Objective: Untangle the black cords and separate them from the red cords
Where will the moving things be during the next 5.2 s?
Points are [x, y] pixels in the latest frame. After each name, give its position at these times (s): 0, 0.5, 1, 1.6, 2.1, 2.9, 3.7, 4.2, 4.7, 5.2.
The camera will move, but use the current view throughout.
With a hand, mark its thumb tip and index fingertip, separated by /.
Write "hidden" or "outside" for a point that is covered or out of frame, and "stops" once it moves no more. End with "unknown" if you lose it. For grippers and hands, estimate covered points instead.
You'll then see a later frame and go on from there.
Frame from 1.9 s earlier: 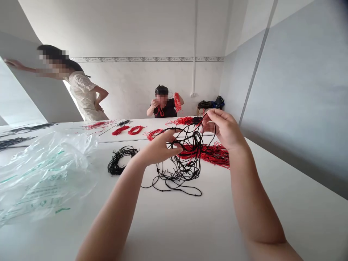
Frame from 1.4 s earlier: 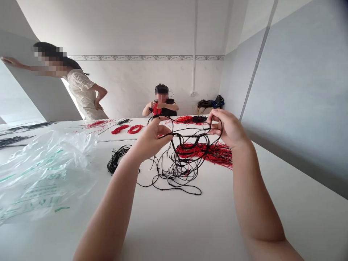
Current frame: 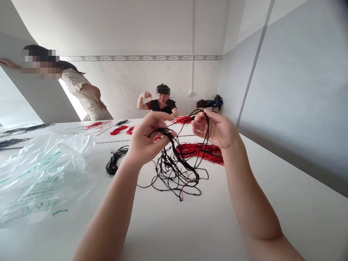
bunch of black cords: [178, 159] [158, 173] [162, 174] [162, 172] [169, 163] [167, 167] [170, 172] [171, 182] [172, 161] [170, 170]
single red cord: [182, 188] [183, 230] stops
left hand: [173, 136]/[174, 124] [144, 112]/[151, 115] [160, 134]/[157, 127] [155, 127]/[154, 121] [147, 114]/[148, 118] [138, 117]/[133, 119] [163, 135]/[165, 126] [170, 134]/[168, 134] [147, 123]/[145, 132] [160, 133]/[169, 119]
right hand: [203, 110]/[201, 118] [222, 106]/[220, 111] [194, 116]/[188, 122] [170, 135]/[167, 141] [207, 105]/[200, 108] [210, 117]/[207, 124] [169, 138]/[170, 141] [180, 134]/[181, 133] [217, 111]/[219, 115] [202, 118]/[201, 119]

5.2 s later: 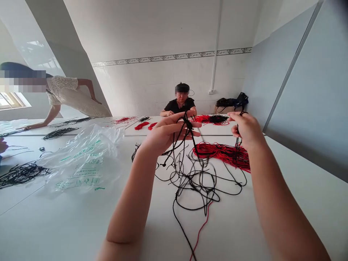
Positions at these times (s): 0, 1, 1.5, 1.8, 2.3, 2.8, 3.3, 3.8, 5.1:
bunch of black cords: [193, 165] [197, 166] [209, 157] [224, 154] [232, 148] [203, 152] [199, 157] [199, 157] [260, 146]
left hand: [188, 127]/[196, 114] [204, 132]/[204, 125] [159, 104]/[160, 107] [78, 92]/[77, 87] [167, 105]/[178, 106] [189, 120]/[195, 121] [193, 123]/[197, 130] [194, 128]/[192, 133] [199, 203]/[200, 193]
right hand: [230, 115]/[228, 116] [196, 134]/[197, 141] [249, 104]/[244, 100] [268, 109]/[269, 101] [246, 114]/[246, 103] [222, 126]/[213, 110] [206, 121]/[198, 124] [202, 124]/[192, 131] [281, 95]/[283, 113]

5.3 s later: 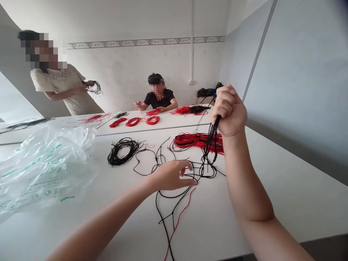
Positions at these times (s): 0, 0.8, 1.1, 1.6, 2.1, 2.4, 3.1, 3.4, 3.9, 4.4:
bunch of black cords: [212, 138] [233, 127] [223, 128] [189, 134] [188, 146] [194, 138] [205, 133] [187, 139] [192, 128] [239, 124]
left hand: [198, 185]/[193, 175] [158, 126]/[162, 129] [114, 112]/[114, 117] [160, 119]/[163, 125] [173, 128]/[173, 135] [161, 125]/[158, 133] [156, 151]/[154, 152] [156, 132]/[160, 133] [167, 133]/[167, 123] [163, 173]/[166, 168]
right hand: [233, 80]/[236, 96] [261, 85]/[262, 95] [246, 94]/[250, 104] [173, 122]/[176, 130] [167, 128]/[186, 137] [201, 97]/[213, 114] [215, 88]/[208, 102] [170, 117]/[166, 136] [199, 100]/[189, 102] [255, 95]/[280, 95]

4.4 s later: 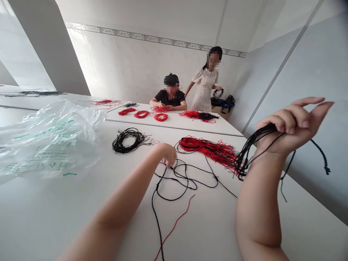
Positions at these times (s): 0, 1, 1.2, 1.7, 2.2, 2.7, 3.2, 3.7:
bunch of black cords: [257, 139] [213, 137] [204, 137] [258, 127] [204, 138] [245, 126] [264, 138] [232, 132]
left hand: [168, 170]/[171, 166] [193, 118]/[193, 117] [202, 123]/[201, 119] [170, 172]/[167, 163] [186, 126]/[177, 132] [194, 158]/[193, 156] [206, 176]/[205, 171] [196, 129]/[193, 131]

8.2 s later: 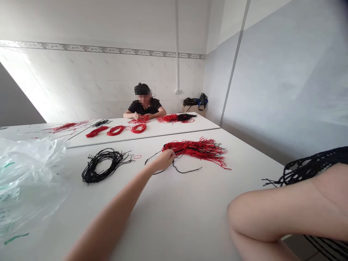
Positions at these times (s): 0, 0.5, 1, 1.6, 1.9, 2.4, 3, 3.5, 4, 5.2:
bunch of black cords: hidden [258, 135] [193, 138] [249, 115] [209, 124] [176, 139] [233, 120] [235, 126] [233, 125] hidden
bundle of red and black cords: [196, 150] [196, 150] [196, 150] [196, 150] [196, 150] [196, 150] [194, 147] [186, 167] [182, 169] [180, 171]
left hand: [174, 154]/[172, 158] [140, 121]/[139, 108] [164, 132]/[157, 117] [178, 165]/[173, 163] [169, 151]/[169, 153] [176, 122]/[177, 120] [185, 157]/[186, 154] [172, 165]/[167, 168] [167, 170]/[170, 170] [146, 158]/[148, 156]

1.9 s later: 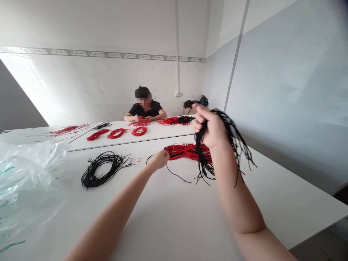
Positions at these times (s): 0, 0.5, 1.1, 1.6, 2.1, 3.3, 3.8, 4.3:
bunch of black cords: [209, 127] [176, 143] [233, 123] [235, 129] [233, 128] hidden hidden hidden
bundle of red and black cords: [190, 153] [190, 153] [194, 150] [186, 171] [182, 173] stops
left hand: [170, 154]/[169, 156] [176, 125]/[176, 123] [185, 160]/[187, 157] [172, 168]/[168, 172] [168, 173]/[170, 174] [147, 161]/[148, 159] [160, 166]/[162, 159] [172, 173]/[171, 160]
right hand: [198, 106]/[196, 108] [176, 115]/[169, 119] [263, 91]/[263, 95] [275, 91]/[272, 98] [271, 97]/[271, 100] unknown

